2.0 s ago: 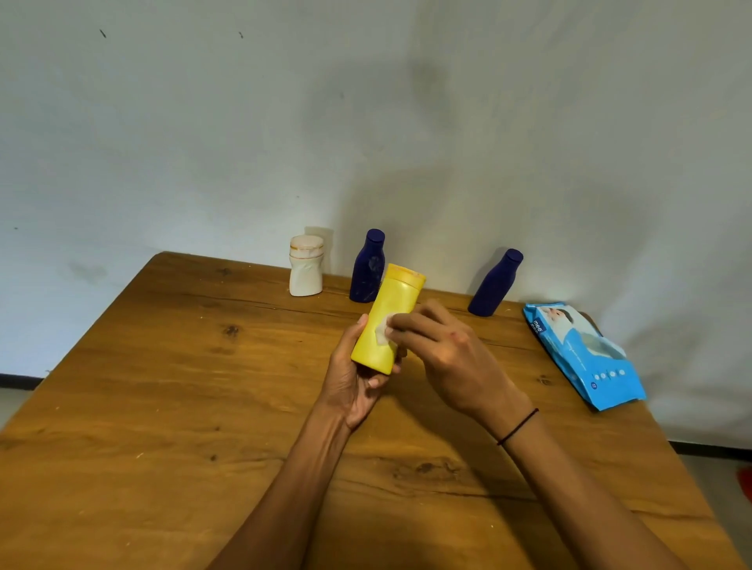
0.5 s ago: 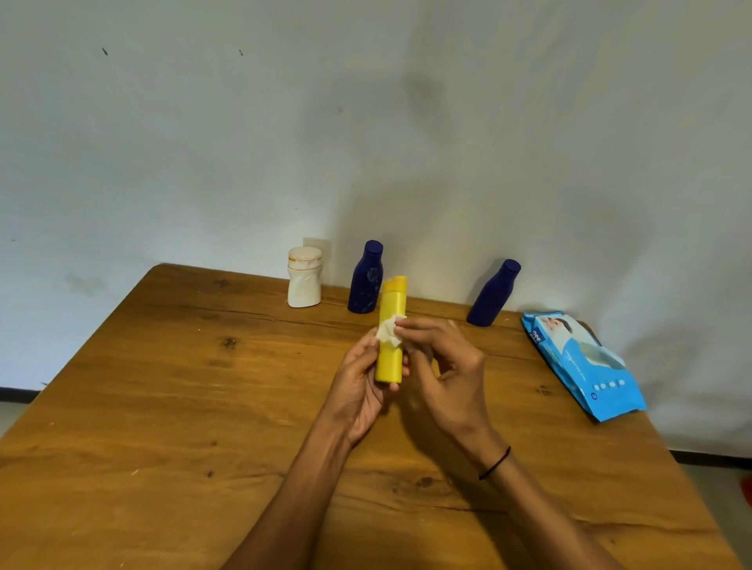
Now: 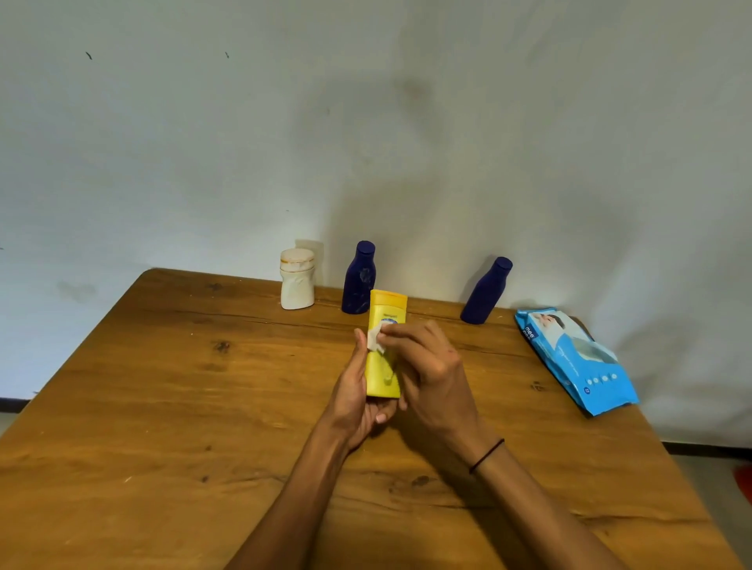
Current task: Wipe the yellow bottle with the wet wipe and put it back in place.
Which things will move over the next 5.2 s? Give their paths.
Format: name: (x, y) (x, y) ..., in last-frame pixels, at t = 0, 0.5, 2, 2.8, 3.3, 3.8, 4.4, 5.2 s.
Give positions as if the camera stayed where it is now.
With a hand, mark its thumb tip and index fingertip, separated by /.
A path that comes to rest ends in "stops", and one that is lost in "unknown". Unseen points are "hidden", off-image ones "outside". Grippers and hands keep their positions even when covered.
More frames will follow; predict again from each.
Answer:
yellow lotion bottle: (384, 344) (376, 341) (391, 346) (400, 352) (395, 347) stops
white wet wipe: (376, 340) (362, 375) (379, 350) (395, 313) (377, 366) (374, 346) (376, 368) (387, 393)
left hand: (368, 332)/(412, 346) (358, 327)/(404, 324) (359, 331)/(413, 350) (367, 338)/(423, 369) (359, 333)/(415, 354) (357, 333)/(407, 357) (351, 332)/(405, 355) (370, 334)/(399, 349)
right hand: (391, 353)/(386, 335) (387, 386)/(369, 374) (398, 364)/(390, 355) (410, 335)/(399, 306) (392, 392)/(378, 357) (390, 356)/(380, 339) (393, 366)/(379, 359) (404, 393)/(388, 388)

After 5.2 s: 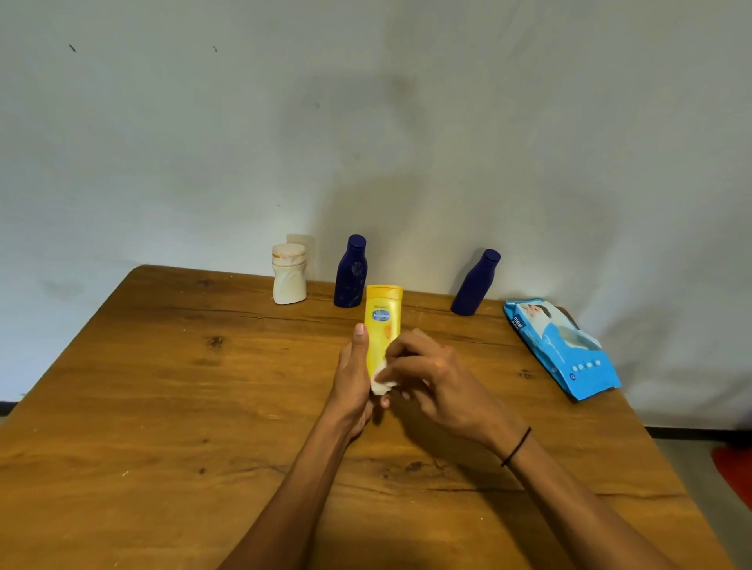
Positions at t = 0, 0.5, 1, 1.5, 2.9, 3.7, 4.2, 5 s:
yellow lotion bottle: (382, 337) (375, 344) (385, 346) (381, 339) (398, 347) (391, 344) stops
white wet wipe: (381, 382) (366, 363) (388, 302) (384, 382) (402, 303) (390, 351) (372, 340) (388, 330)
left hand: (363, 325)/(391, 340) (353, 326)/(400, 352) (388, 333)/(416, 353) (371, 326)/(391, 340) (388, 334)/(404, 332) (374, 332)/(413, 357) (353, 324)/(403, 339) (377, 333)/(394, 334)
right hand: (397, 382)/(381, 377) (385, 370)/(370, 353) (399, 313)/(397, 297) (402, 380)/(384, 372) (419, 302)/(412, 290) (407, 353)/(399, 343) (383, 351)/(366, 339) (392, 340)/(386, 318)

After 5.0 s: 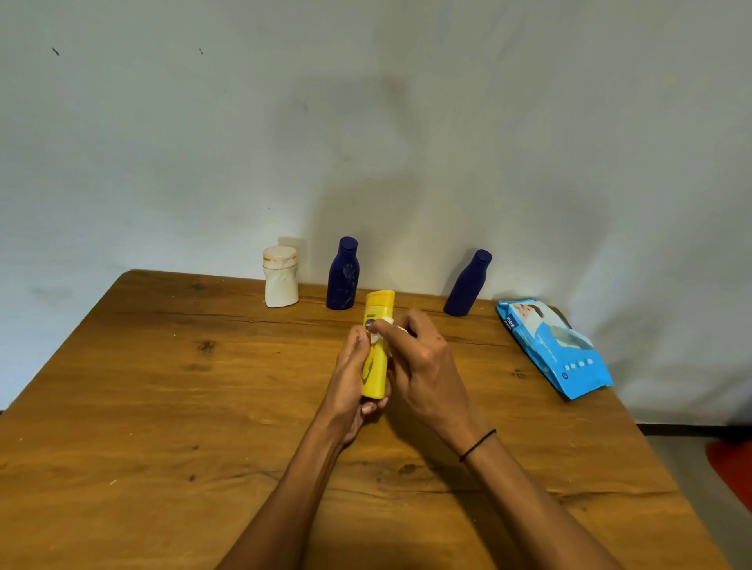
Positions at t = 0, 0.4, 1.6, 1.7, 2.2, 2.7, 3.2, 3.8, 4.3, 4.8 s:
yellow lotion bottle: (377, 344) (372, 339) (392, 347) (390, 343) (390, 336) (391, 335) (394, 336) (396, 338) (393, 336) (380, 330)
white wet wipe: (378, 333) (379, 370) (387, 312) (379, 320) (387, 281) (411, 331) (403, 332) (409, 314) (416, 321) (400, 331)
left hand: (368, 335)/(386, 336) (333, 328)/(377, 315) (368, 335)/(395, 321) (371, 334)/(397, 328) (375, 331)/(398, 332) (371, 329)/(402, 332) (375, 331)/(400, 329) (375, 331)/(395, 321) (373, 331)/(389, 317) (360, 327)/(381, 320)
right hand: (383, 342)/(377, 320) (395, 378)/(376, 361) (397, 331)/(397, 302) (389, 334)/(386, 311) (396, 306)/(398, 273) (415, 315)/(402, 330) (408, 314)/(397, 327) (403, 300)/(404, 334) (403, 316)/(412, 309) (423, 332)/(410, 312)

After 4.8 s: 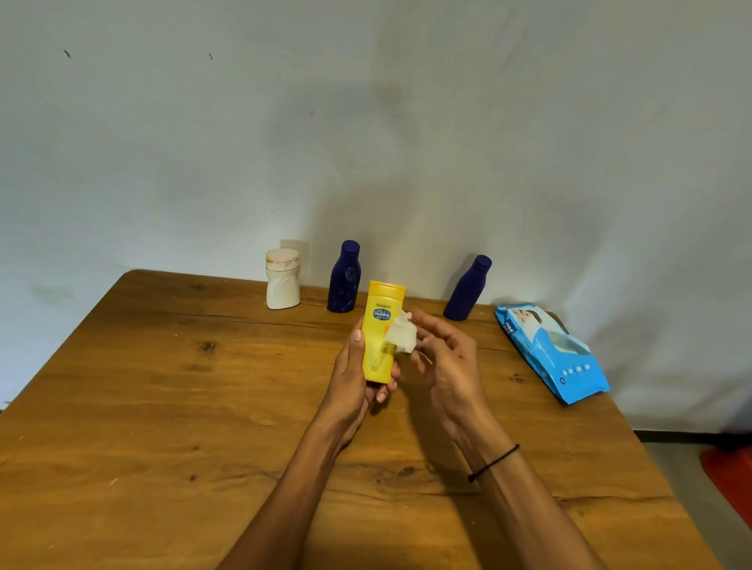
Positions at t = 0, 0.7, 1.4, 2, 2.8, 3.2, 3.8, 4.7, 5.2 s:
yellow lotion bottle: (382, 333) (394, 337) (391, 335) (395, 335) (376, 351) (358, 346) (360, 342) (366, 357) (391, 361)
white wet wipe: (402, 334) (403, 319) (394, 337) (403, 330) (392, 361) (383, 386) (389, 381) (381, 356) (411, 319)
left hand: (362, 330)/(382, 323) (374, 333)/(390, 317) (374, 331)/(385, 319) (376, 332)/(385, 312) (370, 331)/(373, 326) (346, 332)/(354, 327) (347, 327)/(360, 308) (357, 326)/(382, 331) (382, 341)/(398, 346)
right hand: (424, 335)/(412, 316) (404, 314)/(407, 309) (390, 328)/(390, 327) (394, 322)/(393, 323) (376, 359)/(379, 355) (376, 362)/(370, 368) (374, 369)/(362, 367) (364, 346)/(359, 376) (405, 304)/(389, 328)

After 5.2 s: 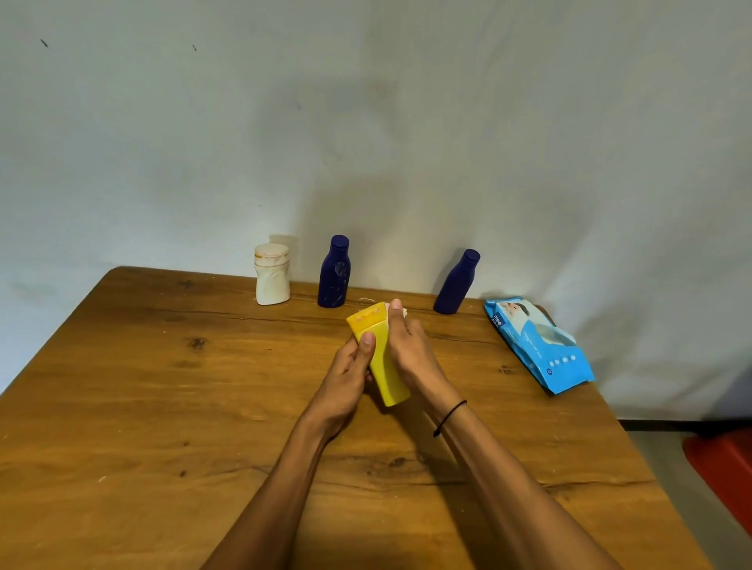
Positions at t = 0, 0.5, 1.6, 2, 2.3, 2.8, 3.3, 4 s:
yellow lotion bottle: (381, 354) (330, 347) (330, 339) (340, 333) (355, 338) (369, 342) (384, 365) (392, 371)
white wet wipe: (401, 313) (355, 364) (348, 361) (348, 373) (367, 352) (369, 314) (389, 335) (418, 340)
left hand: (372, 334)/(388, 340) (303, 316)/(323, 324) (307, 324)/(342, 321) (322, 315)/(356, 305) (336, 323)/(374, 324) (363, 326)/(388, 326) (412, 392)/(407, 388) (412, 397)/(414, 394)
right hand: (394, 298)/(379, 321) (344, 360)/(345, 391) (336, 358)/(336, 370) (335, 376)/(369, 322) (354, 349)/(395, 304) (362, 312)/(381, 271) (368, 316)/(381, 318) (412, 311)/(374, 334)

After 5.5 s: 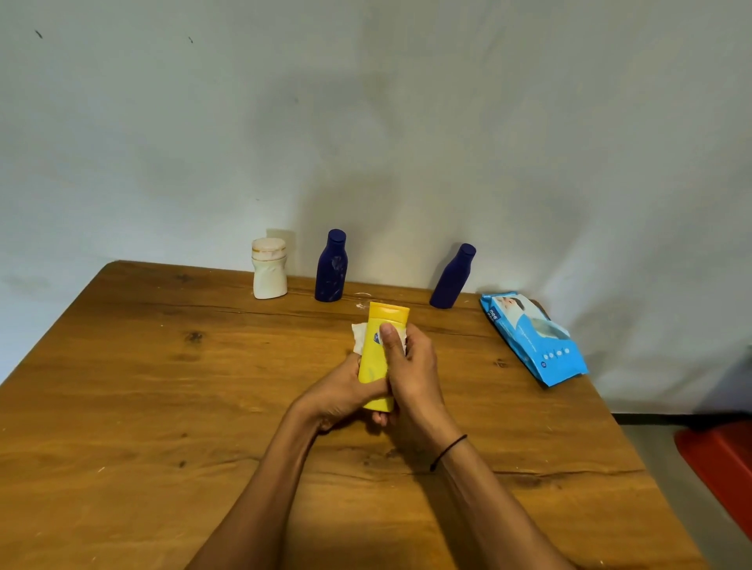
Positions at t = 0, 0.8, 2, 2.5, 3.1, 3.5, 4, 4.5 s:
yellow lotion bottle: (382, 356) (377, 355) (373, 351) (387, 334) (361, 344) (351, 333) (362, 331) (376, 279)
white wet wipe: (367, 336) (361, 327) (382, 353) (401, 344) (381, 367) (389, 361) (400, 355) (408, 342)
left hand: (404, 380)/(402, 364) (403, 382)/(400, 376) (390, 391)/(394, 353) (394, 358)/(390, 319) (357, 324)/(365, 325) (345, 311)/(346, 321) (355, 322)/(346, 323) (385, 275)/(371, 265)
right hand: (383, 319)/(378, 334) (386, 304)/(376, 318) (363, 354)/(369, 330) (385, 338)/(388, 329) (363, 378)/(359, 365) (373, 359)/(377, 348) (378, 356)/(387, 348) (410, 339)/(416, 332)

